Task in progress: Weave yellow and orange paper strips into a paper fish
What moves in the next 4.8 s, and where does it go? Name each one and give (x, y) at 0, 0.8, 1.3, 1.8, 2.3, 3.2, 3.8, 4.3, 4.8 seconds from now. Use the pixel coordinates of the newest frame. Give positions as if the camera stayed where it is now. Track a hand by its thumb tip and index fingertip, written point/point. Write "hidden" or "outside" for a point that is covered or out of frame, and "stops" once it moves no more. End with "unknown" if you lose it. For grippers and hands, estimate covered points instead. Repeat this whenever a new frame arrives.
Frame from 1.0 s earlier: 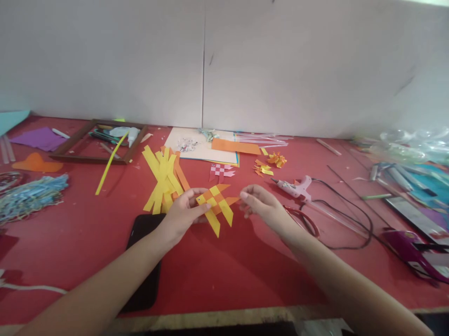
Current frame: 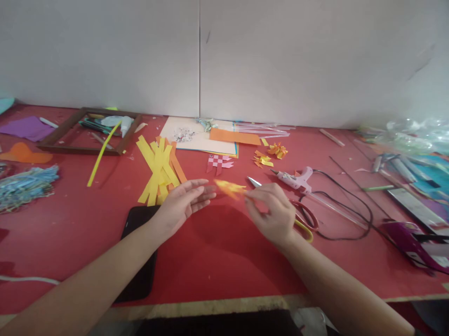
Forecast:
yellow and orange woven paper fish: (229, 189) (219, 210) (221, 212) (221, 215) (223, 216) (218, 216) stops
pink hot glue gun: (295, 180) (293, 179) (307, 163) (288, 184) (255, 219) (259, 218) stops
left hand: (204, 187)/(206, 183) (214, 199)/(211, 198) (215, 202)/(211, 201) (218, 208)/(217, 211) (219, 211)/(215, 206) (217, 207)/(214, 208) stops
right hand: (247, 198)/(243, 196) (308, 173)/(296, 168) (314, 167)/(308, 158) unknown

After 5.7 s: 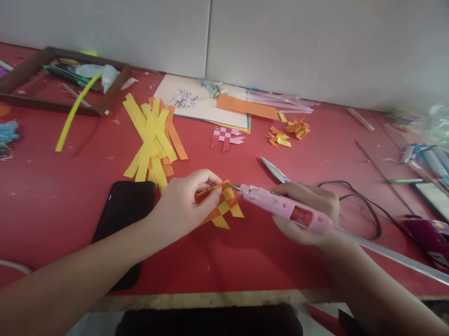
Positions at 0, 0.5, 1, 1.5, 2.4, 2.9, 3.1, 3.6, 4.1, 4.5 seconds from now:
yellow and orange woven paper fish: (224, 202) (225, 206) (233, 255) (231, 245) (231, 223) (231, 227) stops
pink hot glue gun: (284, 207) (299, 170) (316, 161) stops
small googly eye: hidden hidden (204, 181) (215, 184) (241, 191) (237, 195) (236, 197) (232, 201) hidden hidden
left hand: (222, 190)/(218, 191) (224, 193)/(221, 196) (233, 243)/(228, 236) (230, 229)/(232, 223) (230, 208)/(228, 209) (229, 211)/(228, 211) (229, 210)/(228, 210) (234, 211)/(224, 210) (232, 215)/(221, 215) (232, 209)/(221, 211)
right hand: (279, 207)/(275, 201) (293, 181)/(293, 171) (322, 140)/(312, 147) (206, 179)/(207, 184) (238, 203)/(235, 203) (232, 205)/(228, 207) (234, 206)/(227, 208) (235, 204)/(231, 198) (231, 206)/(234, 211) (232, 201)/(230, 206)

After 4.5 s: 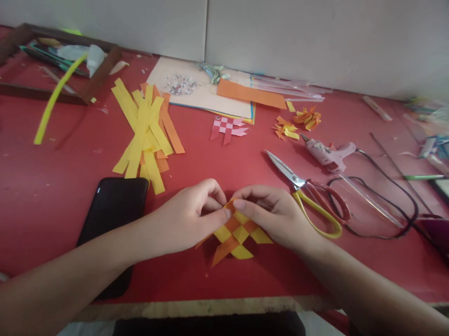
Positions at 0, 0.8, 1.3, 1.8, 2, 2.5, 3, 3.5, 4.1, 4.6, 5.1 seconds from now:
yellow and orange woven paper fish: (234, 230) (236, 230) (235, 232) (236, 230) (236, 231) (235, 224) (222, 179) (224, 187) (236, 207) (238, 207) (240, 211)
small googly eye: hidden hidden hidden (236, 205) (236, 203) (233, 198) (205, 160) (198, 179) hidden hidden hidden
left hand: (233, 210)/(221, 212) (235, 209)/(222, 212) (237, 214)/(223, 215) (237, 217)/(222, 214) (237, 217)/(222, 214) (234, 207)/(224, 207) (216, 172)/(211, 163) (229, 188)/(212, 173) (238, 207)/(233, 203) (220, 204)/(231, 205) (219, 208)/(233, 209)
right hand: (233, 201)/(230, 206) (232, 204)/(229, 206) (232, 204)/(232, 210) (242, 199)/(233, 206) (236, 201)/(232, 209) (254, 184)/(245, 186) (282, 167)/(285, 175) (260, 194)/(245, 194) (250, 200)/(252, 198) (251, 212)/(253, 213) (255, 216)/(252, 213)

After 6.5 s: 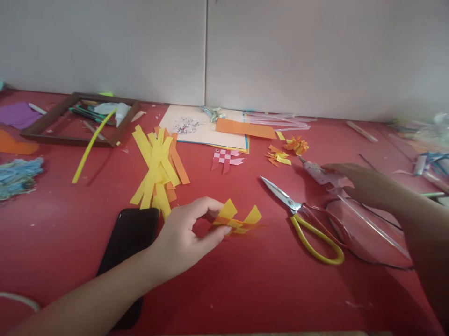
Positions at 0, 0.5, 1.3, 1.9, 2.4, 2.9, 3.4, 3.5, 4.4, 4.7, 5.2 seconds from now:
yellow and orange woven paper fish: (234, 222) (234, 219) (233, 219) (232, 217) (231, 217) (229, 216) (228, 214) (228, 213) (231, 216) (230, 218) (231, 222)
pink hot glue gun: (326, 176) (323, 189) (314, 238) (312, 238) (306, 242) (305, 242) (305, 243) (305, 242) (307, 252) (307, 251) (301, 249)
left hand: (224, 227)/(223, 220) (224, 222)/(225, 220) (222, 222)/(225, 221) (221, 221)/(224, 219) (220, 222)/(224, 221) (219, 221)/(224, 220) (216, 218)/(222, 217) (217, 217)/(222, 216) (222, 219)/(228, 217) (222, 221)/(231, 214) (224, 219)/(230, 221)

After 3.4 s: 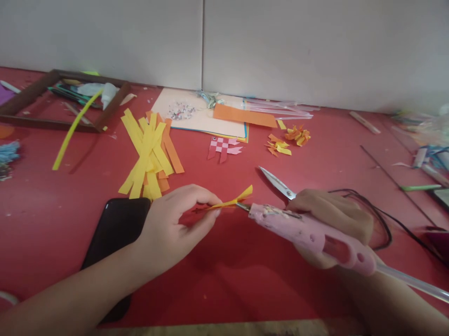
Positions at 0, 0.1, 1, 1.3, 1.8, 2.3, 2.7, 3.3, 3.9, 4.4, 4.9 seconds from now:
yellow and orange woven paper fish: (224, 204) (224, 203) (228, 206) (227, 208) (228, 212) (225, 214) (226, 209) (233, 214) stops
pink hot glue gun: (307, 234) (307, 233) (309, 243) (309, 243) (304, 241) (339, 190) (331, 177) (339, 175) stops
left hand: (211, 209)/(218, 208) (212, 208)/(218, 206) (217, 209)/(225, 207) (218, 211)/(228, 204) (220, 210)/(226, 211) (217, 206)/(218, 209) (222, 200)/(215, 200) (231, 212)/(227, 201) (231, 215)/(223, 216) (228, 209)/(216, 215) (226, 210)/(218, 209)
right hand: (298, 225)/(293, 218) (299, 222)/(295, 218) (294, 216)/(292, 224) (296, 217)/(291, 223) (296, 221)/(289, 223) (327, 190)/(325, 166) (357, 170)/(328, 171) (241, 208)/(245, 196) (230, 215)/(237, 218) (233, 210)/(241, 213) (235, 208)/(243, 212)

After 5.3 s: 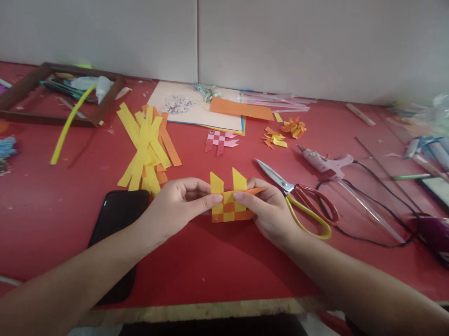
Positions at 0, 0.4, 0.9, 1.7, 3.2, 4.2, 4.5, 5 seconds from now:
yellow and orange woven paper fish: (228, 205) (221, 210) (225, 203) (219, 220) (214, 220) (206, 148) (201, 128) (214, 120)
small googly eye: (215, 219) (208, 223) (210, 217) (196, 230) (195, 221) hidden hidden hidden
left hand: (225, 201)/(215, 199) (228, 204)/(220, 209) (222, 196)/(217, 199) (228, 208)/(205, 221) (215, 191)/(217, 209) (198, 146)/(192, 142) (197, 122)/(197, 124) (204, 108)/(204, 111)
right hand: (235, 192)/(245, 199) (227, 202)/(232, 205) (233, 192)/(239, 197) (233, 198)/(226, 191) (276, 174)/(273, 153) (266, 172)/(263, 173) (265, 171)/(260, 174) (264, 172)/(258, 174)

